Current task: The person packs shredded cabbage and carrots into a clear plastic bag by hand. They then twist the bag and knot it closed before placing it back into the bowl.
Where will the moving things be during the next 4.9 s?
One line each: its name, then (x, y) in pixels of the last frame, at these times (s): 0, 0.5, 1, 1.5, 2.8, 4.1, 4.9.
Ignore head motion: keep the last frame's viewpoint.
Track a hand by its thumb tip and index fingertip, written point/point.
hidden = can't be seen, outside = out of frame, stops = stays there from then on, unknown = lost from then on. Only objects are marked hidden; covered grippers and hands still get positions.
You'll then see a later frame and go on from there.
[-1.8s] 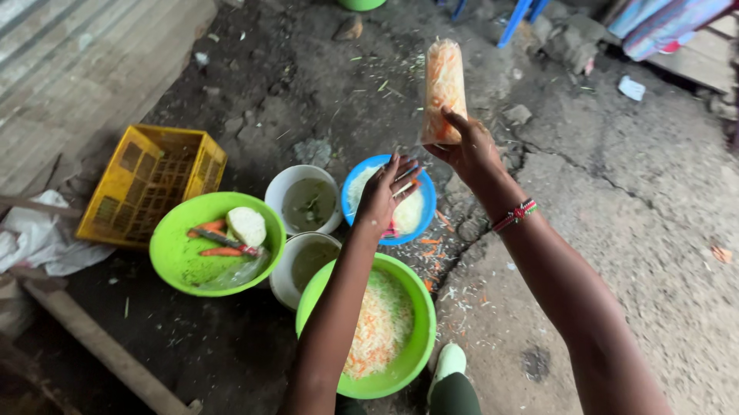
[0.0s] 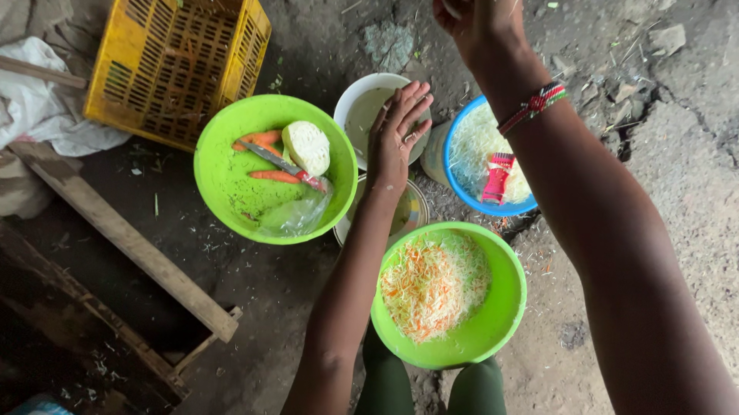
clear plastic bag: (298, 213) (298, 213) (309, 223) (387, 260) (463, 319) (409, 315) (435, 302)
shredded cabbage and carrot mix: (430, 286) (430, 286) (430, 286) (430, 286) (430, 286) (451, 284) (458, 286)
left hand: (399, 97)/(416, 83) (408, 156)/(421, 149) (312, 250)/(306, 229) (387, 287)/(384, 288) (416, 310)/(411, 319) (356, 337)/(370, 325) (415, 348)/(400, 325)

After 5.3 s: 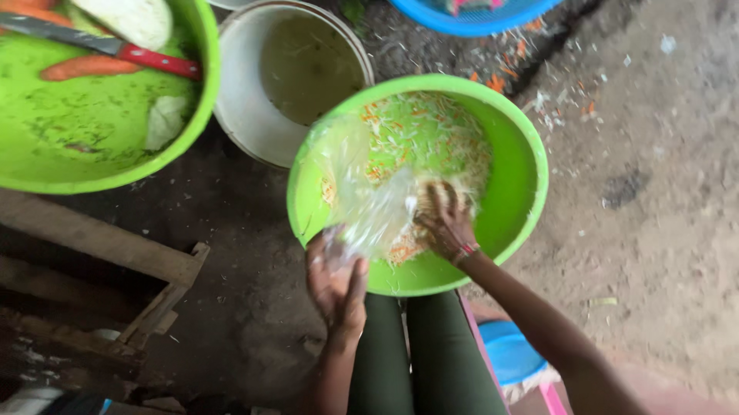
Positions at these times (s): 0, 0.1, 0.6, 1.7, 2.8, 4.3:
clear plastic bag: (360, 196) (372, 184) (400, 157) (383, 208) (388, 180) (358, 222)
shredded cabbage and carrot mix: (425, 202) (423, 207) (440, 241) (434, 201) (464, 263) (416, 202)
left hand: (365, 258)/(333, 229) (389, 252)/(356, 219) (426, 207)/(433, 208) (350, 252)/(357, 240) (379, 216)/(382, 243) (316, 276)/(328, 271)
right hand: (419, 237)/(412, 200) (426, 219)/(424, 180) (454, 231)/(437, 220) (409, 226)/(431, 193) (466, 268)/(456, 232) (426, 194)/(424, 178)

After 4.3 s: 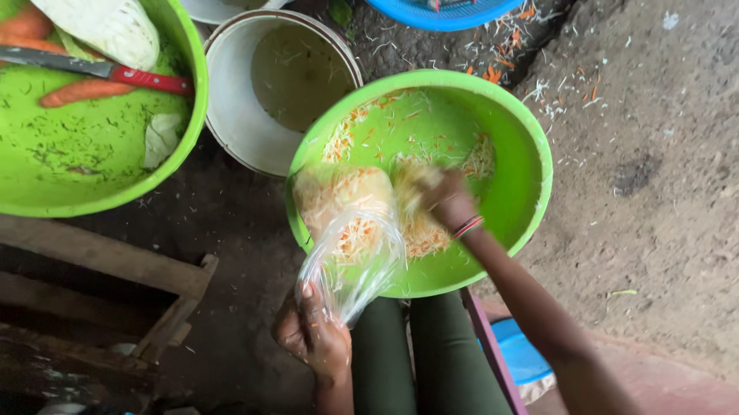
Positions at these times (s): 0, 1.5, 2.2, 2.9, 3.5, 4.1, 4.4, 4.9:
clear plastic bag: (349, 225) (391, 188) (407, 192) (407, 190) (404, 194) (411, 210) (418, 219) (397, 201)
shredded cabbage and carrot mix: (418, 202) (409, 230) (405, 177) (445, 312) (402, 183) (409, 193) (411, 197) (403, 178)
left hand: (306, 282)/(320, 277) (401, 251)/(401, 250) (360, 211)/(364, 192) (397, 218)/(399, 217) (372, 220)/(375, 201) (364, 239)/(361, 224) (362, 233)/(362, 222) (365, 256)/(347, 197)
right hand: (428, 193)/(425, 177) (424, 246)/(426, 226) (422, 201)/(425, 195) (449, 315)/(441, 275) (474, 286)/(477, 268) (470, 268)/(474, 261) (482, 301)/(486, 290) (430, 233)/(437, 206)

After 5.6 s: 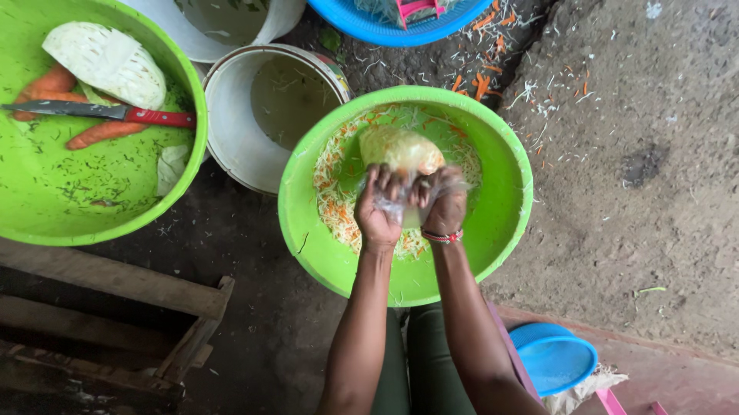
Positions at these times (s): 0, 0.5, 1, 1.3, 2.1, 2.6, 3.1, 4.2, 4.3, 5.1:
left hand: (371, 181)/(377, 182) (405, 190)/(423, 170) (403, 191)/(405, 189) (399, 207)/(401, 204) (393, 196)/(402, 192) (397, 189)/(404, 149) (401, 192)/(405, 184) (388, 195)/(393, 192) (375, 185)/(378, 182) (411, 196)/(409, 184)
right hand: (447, 178)/(437, 172) (409, 194)/(409, 194) (415, 212)/(416, 203) (426, 198)/(435, 201) (443, 190)/(441, 176) (412, 191)/(413, 179) (425, 199)/(427, 195) (436, 205)/(449, 216) (438, 203)/(448, 212) (420, 189)/(421, 186)

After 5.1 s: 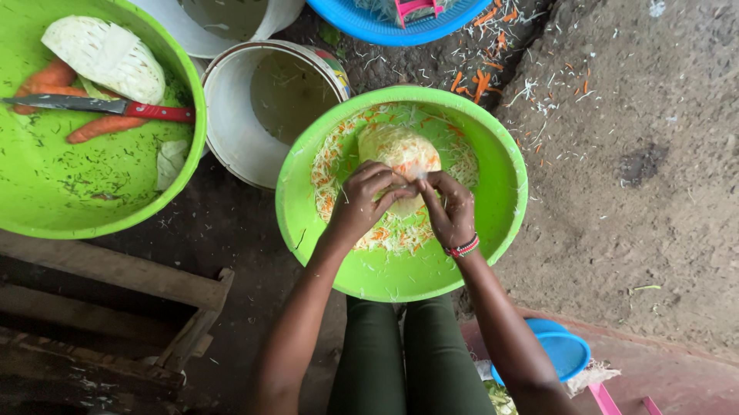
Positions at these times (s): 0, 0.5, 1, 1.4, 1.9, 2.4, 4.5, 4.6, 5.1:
clear plastic bag: (400, 156) (396, 155) (393, 165) (389, 209) (366, 237) (359, 224) hidden hidden hidden
left hand: (408, 192)/(406, 180) (400, 193)/(394, 187) (379, 186)/(377, 185) (373, 210)/(361, 182) (369, 249)/(340, 228) (364, 235)/(339, 218) (398, 155)/(380, 126) (390, 177)/(371, 156) (403, 55)/(390, 42)
right hand: (418, 185)/(419, 182) (398, 216)/(405, 196) (410, 217)/(432, 193) (394, 236)/(431, 197) (400, 218)/(411, 191) (387, 226)/(407, 193) (440, 173)/(430, 166) (423, 184)/(419, 170) outside

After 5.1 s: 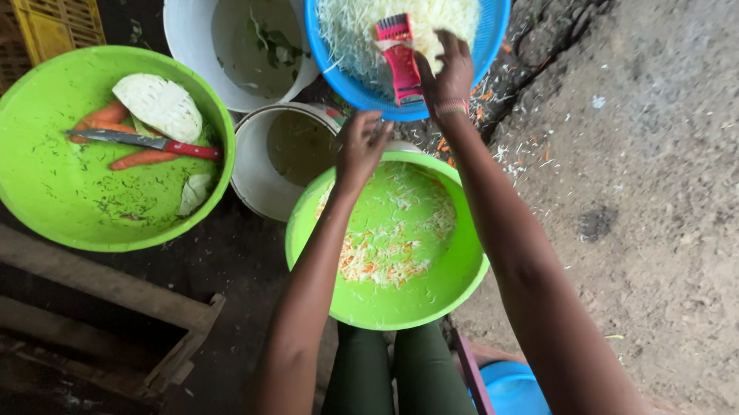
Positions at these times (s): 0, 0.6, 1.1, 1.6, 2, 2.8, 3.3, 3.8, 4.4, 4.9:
blue colander of shredded cabbage: (406, 37) (406, 37) (394, 24) (422, 4) (414, 176) (396, 247) (407, 243) stops
pink hand grater: (400, 58) (400, 58) (400, 58) (400, 58) (399, 232) (375, 251) (391, 277) (363, 286) (357, 304) (366, 245)
small carrot stub: hidden hidden hidden (412, 168) (412, 168) (412, 168) (412, 168) (412, 168) (418, 205) (416, 240)
left hand: (392, 126)/(380, 114) (330, 93)/(338, 93) (345, 87)/(313, 74) (380, 98)/(348, 70) (410, 226)/(380, 195) (391, 247)/(381, 228) (372, 265)/(379, 257) (353, 240)/(344, 232) (341, 252)/(364, 253) (368, 171)/(404, 175)
right hand: (418, 60)/(434, 38) (404, 117)/(403, 110) (446, 93)/(445, 91) (459, 124)/(450, 133) (441, 267)/(434, 268) (426, 265)/(424, 260) (408, 271)/(421, 255) (393, 244)/(396, 236) (407, 202)/(419, 196) (401, 232)/(407, 209)

